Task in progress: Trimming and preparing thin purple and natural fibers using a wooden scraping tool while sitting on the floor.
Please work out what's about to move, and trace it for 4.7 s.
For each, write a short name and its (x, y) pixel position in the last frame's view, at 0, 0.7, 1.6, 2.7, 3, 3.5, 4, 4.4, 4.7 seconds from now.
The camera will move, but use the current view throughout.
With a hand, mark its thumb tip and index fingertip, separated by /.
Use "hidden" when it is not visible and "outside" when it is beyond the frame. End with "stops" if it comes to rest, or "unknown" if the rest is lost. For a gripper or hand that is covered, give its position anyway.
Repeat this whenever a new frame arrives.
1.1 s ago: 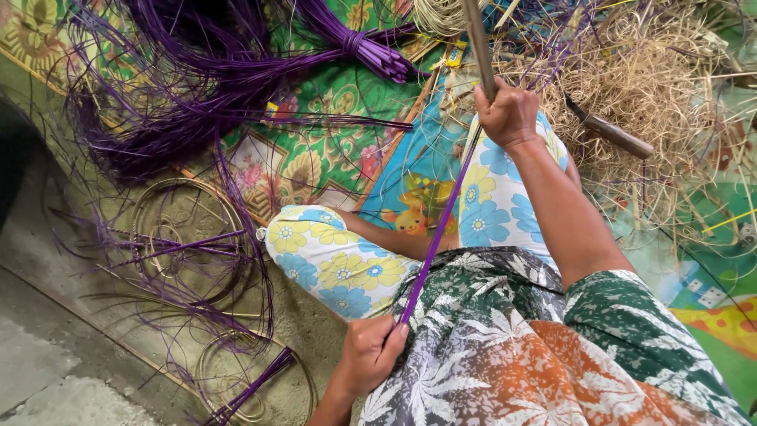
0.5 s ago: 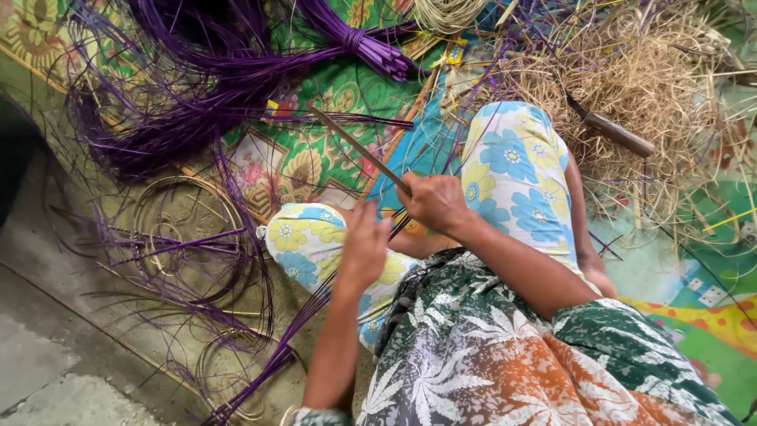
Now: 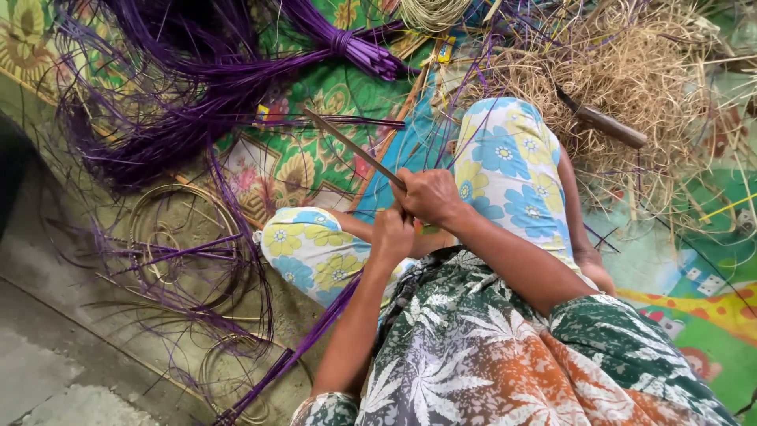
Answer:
flat wooden scraping stick: (355, 149) (362, 117) (413, 58) (366, 155) (364, 159) (380, 114) (419, 76) (451, 49) (458, 51)
thin bunch of long purple fibers: (341, 301) (408, 216) (424, 220) (417, 232) (415, 220) (426, 211) (440, 211) (449, 211) (444, 217)
left hand: (411, 212)/(410, 221) (402, 223)/(412, 240) (405, 295)/(412, 305) (425, 225)/(424, 234) (420, 217)/(423, 223) (424, 219)/(431, 236) (425, 256)/(435, 274) (416, 286)/(423, 300) (390, 298)/(397, 310)
right hand: (394, 187)/(410, 187) (398, 154)/(416, 167) (441, 106)/(451, 112) (404, 200)/(422, 197) (405, 196)/(421, 193) (417, 154)/(434, 166) (448, 119)/(464, 128) (478, 99)/(486, 98) (485, 102)/(494, 107)

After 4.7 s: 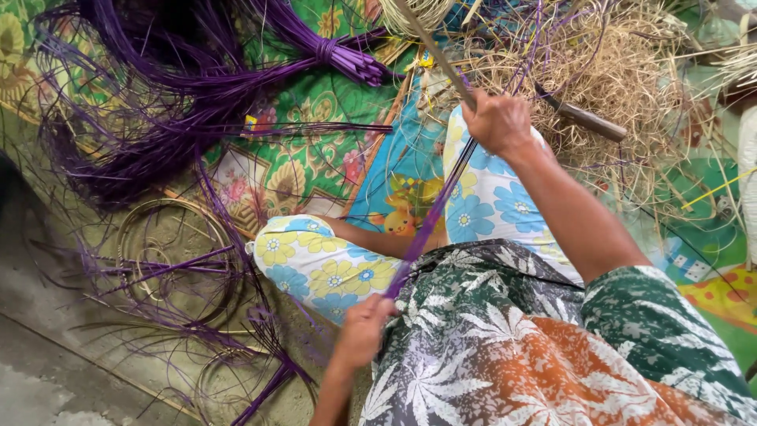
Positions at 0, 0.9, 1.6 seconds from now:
flat wooden scraping stick: (435, 53) (356, 157) (378, 117)
thin bunch of long purple fibers: (433, 217) (410, 229) (424, 220)
left hand: (385, 302)/(392, 313) (417, 213)/(420, 234) (420, 233)/(425, 252)
right hand: (465, 101)/(474, 106) (396, 200)/(415, 198) (415, 158)/(429, 169)

